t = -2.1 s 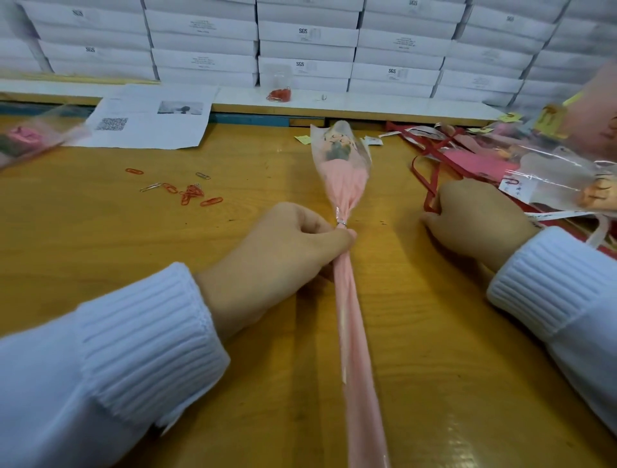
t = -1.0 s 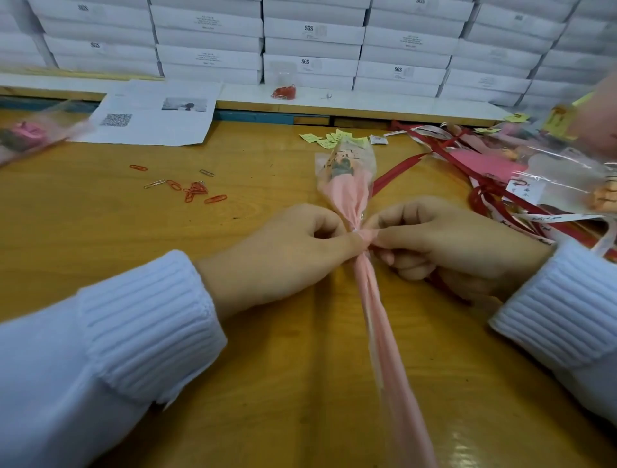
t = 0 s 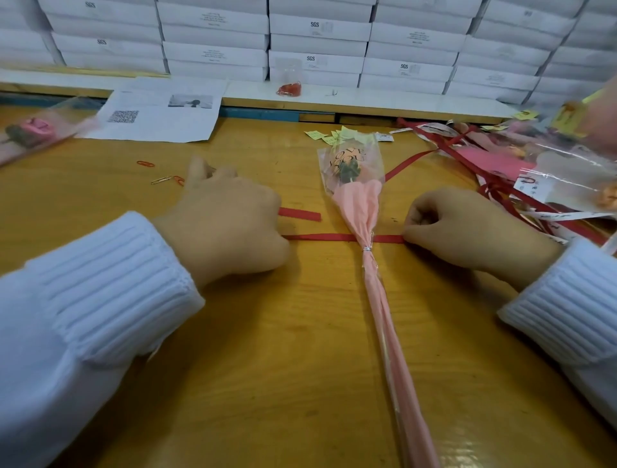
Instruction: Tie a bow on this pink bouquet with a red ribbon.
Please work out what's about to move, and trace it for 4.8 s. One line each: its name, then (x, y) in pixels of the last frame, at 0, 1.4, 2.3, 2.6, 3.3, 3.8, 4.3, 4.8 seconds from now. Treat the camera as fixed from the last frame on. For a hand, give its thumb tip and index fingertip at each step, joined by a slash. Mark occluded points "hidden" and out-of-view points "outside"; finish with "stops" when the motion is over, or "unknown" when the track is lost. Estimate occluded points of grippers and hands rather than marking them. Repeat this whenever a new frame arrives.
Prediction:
pink wrapped bouquet with peach flower: (370, 268) (354, 262) (346, 269) (348, 272) (344, 269) (340, 266) (339, 268) (330, 269)
red ribbon: (337, 237) (371, 223) (362, 221) (361, 215) (341, 232) (338, 227) (346, 242) (343, 220)
left hand: (286, 225)/(262, 231) (337, 238)/(353, 237) (352, 223)/(364, 237) (348, 233)/(360, 215) (367, 228)/(361, 230) (366, 229)/(366, 231) (367, 221)/(367, 236) (351, 211)/(359, 228)
right hand: (395, 226)/(400, 235) (389, 236)/(361, 224) (362, 205)/(356, 225) (358, 191)/(349, 208) (352, 242)/(343, 218) (346, 218)/(348, 218) (383, 186)/(396, 183) (395, 192)/(389, 181)

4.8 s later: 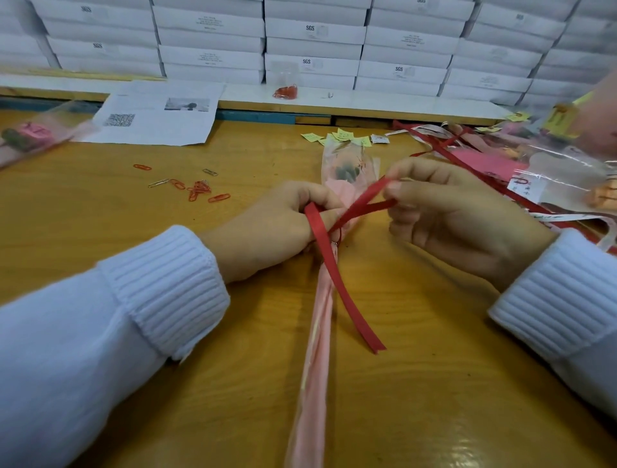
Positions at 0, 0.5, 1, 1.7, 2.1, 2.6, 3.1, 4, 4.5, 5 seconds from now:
pink wrapped bouquet with peach flower: (327, 270) (325, 269) (326, 270) (327, 271) (331, 270) (345, 269) (347, 268) (361, 265) (357, 266) (344, 269)
red ribbon: (339, 222) (354, 213) (335, 222) (336, 220) (344, 226) (343, 223) (352, 228) (348, 217) (353, 224) (346, 214)
left hand: (347, 212)/(355, 230) (346, 209)/(351, 228) (342, 210)/(349, 208) (327, 203)/(345, 210) (340, 214)/(333, 204) (350, 227)/(362, 218) (347, 223)/(358, 221) (352, 216)/(369, 207) (344, 213)/(351, 225) (338, 206)/(350, 228)
right hand: (390, 194)/(384, 183) (424, 180)/(442, 161) (338, 236)/(331, 202) (335, 228)/(346, 226) (351, 217)/(353, 219) (352, 219)/(351, 223) (349, 245)/(342, 216) (354, 213)/(356, 225) (357, 209)/(355, 204) (342, 219)/(350, 225)

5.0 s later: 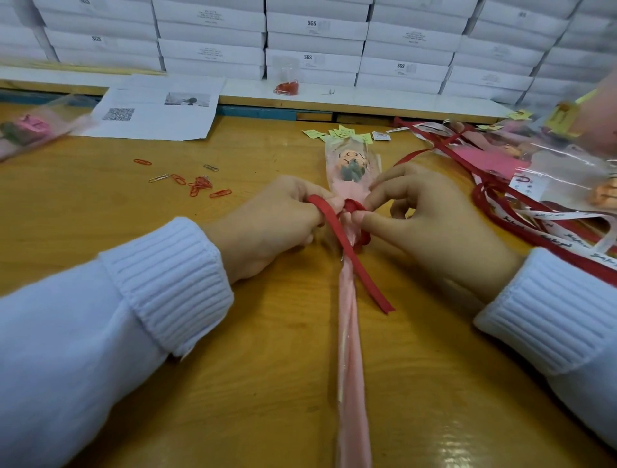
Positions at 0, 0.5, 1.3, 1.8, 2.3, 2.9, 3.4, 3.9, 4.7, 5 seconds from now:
pink wrapped bouquet with peach flower: (347, 265) (354, 263) (345, 265) (332, 266) (360, 264) (342, 267) (329, 268) (329, 267) (350, 260) (358, 264)
red ribbon: (349, 210) (354, 211) (348, 210) (346, 208) (354, 212) (345, 209) (352, 217) (344, 206) (344, 223) (345, 236)
left hand: (341, 203)/(353, 224) (345, 205)/(353, 227) (334, 201)/(345, 219) (332, 190)/(341, 212) (334, 190)/(343, 209) (328, 189)/(337, 208) (344, 199)/(353, 211) (341, 192)/(359, 183) (293, 168)/(310, 155) (272, 218)/(315, 204)
right hand: (345, 215)/(353, 222) (357, 212)/(366, 236) (347, 215)/(348, 224) (377, 193)/(364, 209) (388, 210)/(373, 230) (404, 183)/(395, 190) (373, 199)/(366, 208) (340, 206)/(337, 231) (344, 218)/(341, 230) (342, 226)/(343, 240)

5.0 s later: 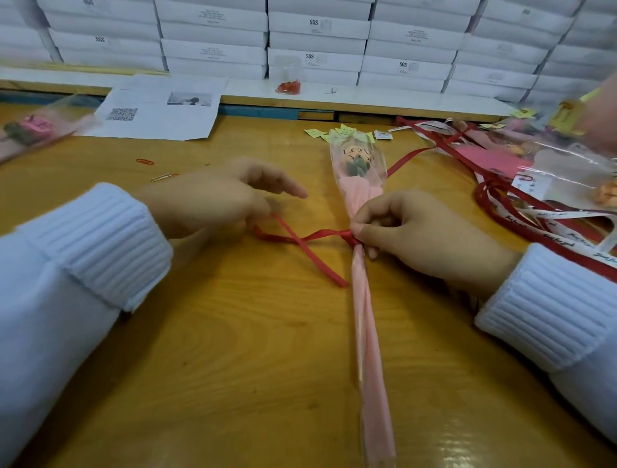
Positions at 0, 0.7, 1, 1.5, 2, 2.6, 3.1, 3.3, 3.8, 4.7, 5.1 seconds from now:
pink wrapped bouquet with peach flower: (359, 262) (352, 263) (347, 261) (344, 258) (342, 260) (341, 260) (342, 260) (342, 262) (335, 264) (349, 265) (344, 262)
red ribbon: (345, 234) (348, 237) (346, 232) (345, 229) (342, 233) (341, 236) (346, 233) (342, 235) (341, 233) (364, 234) (355, 224)
left hand: (273, 217)/(315, 202) (349, 234)/(349, 239) (347, 235)/(353, 229) (348, 223)/(348, 223) (336, 220)/(325, 234) (324, 221)/(313, 232) (346, 206)/(359, 236) (351, 217)/(363, 235) (343, 215)/(360, 231) (366, 230)/(365, 252) (357, 235)/(363, 224)
right hand: (343, 225)/(343, 239) (347, 237)/(345, 229) (346, 239)/(347, 238) (359, 228)/(360, 235) (368, 234)/(369, 242) (359, 235)/(368, 250) (351, 240)/(359, 252) (351, 239)/(354, 252) (353, 230)/(357, 250) (352, 209)/(351, 214) (362, 215)/(352, 212)

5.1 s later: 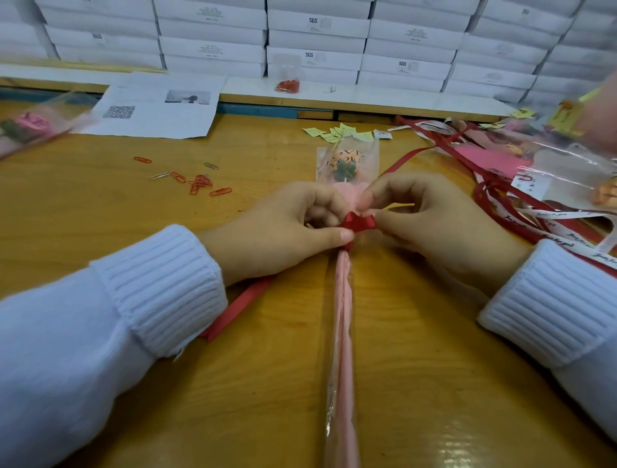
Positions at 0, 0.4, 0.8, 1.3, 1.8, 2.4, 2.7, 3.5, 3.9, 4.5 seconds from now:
pink wrapped bouquet with peach flower: (343, 262) (335, 256) (323, 257) (335, 258) (344, 260) (356, 260) (359, 260) (349, 256) (334, 250) (350, 249)
red ribbon: (355, 224) (347, 221) (336, 217) (338, 230) (341, 232) (347, 226) (352, 218) (349, 219) (336, 214) (338, 218)
left hand: (357, 235)/(363, 224) (350, 221)/(371, 219) (343, 211)/(345, 216) (344, 205)/(357, 219) (352, 212)/(360, 224) (349, 213)/(360, 224) (347, 231)/(365, 221) (345, 213)/(347, 224) (321, 197)/(320, 203) (305, 194)/(303, 200)
right hand: (362, 215)/(352, 211) (356, 227)/(347, 229) (347, 219)/(343, 222) (341, 235)/(342, 239) (337, 236)/(352, 221) (348, 227)/(352, 214) (350, 222)/(333, 188) (353, 217)/(353, 217) (362, 218)/(362, 228) (370, 216)/(370, 227)

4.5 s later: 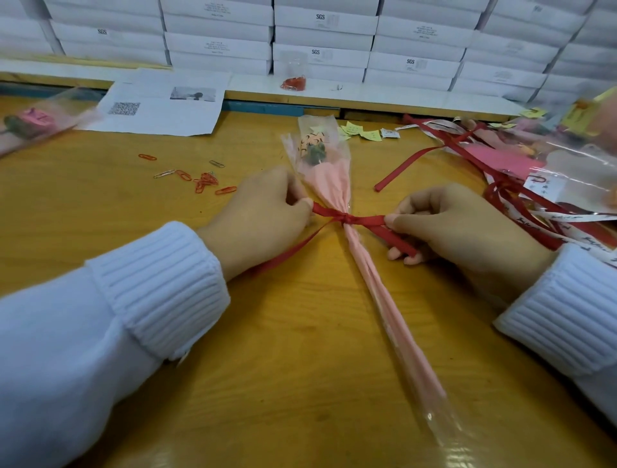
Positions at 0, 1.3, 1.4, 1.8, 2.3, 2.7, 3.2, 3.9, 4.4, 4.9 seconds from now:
pink wrapped bouquet with peach flower: (359, 251) (369, 257) (370, 258) (367, 262) (363, 262) (363, 262) (369, 261) (366, 261) (369, 257) (375, 253)
red ribbon: (347, 219) (359, 232) (362, 235) (368, 233) (366, 236) (366, 238) (356, 235) (355, 238) (356, 234) (358, 228)
left hand: (313, 194)/(311, 199) (357, 223)/(369, 215) (363, 230)/(376, 222) (373, 238)/(372, 237) (369, 229)/(368, 236) (369, 234)/(371, 236) (347, 223)/(370, 225) (327, 224)/(343, 226) (316, 216)/(321, 215) (342, 187)/(331, 214)
right hand: (379, 217)/(380, 229) (390, 224)/(371, 203) (389, 228)/(371, 203) (375, 207)/(374, 192) (370, 249)/(379, 234) (381, 267)/(387, 260) (358, 229)/(355, 223) (366, 238)/(364, 244) (367, 236)/(365, 242) (363, 222)/(363, 234)

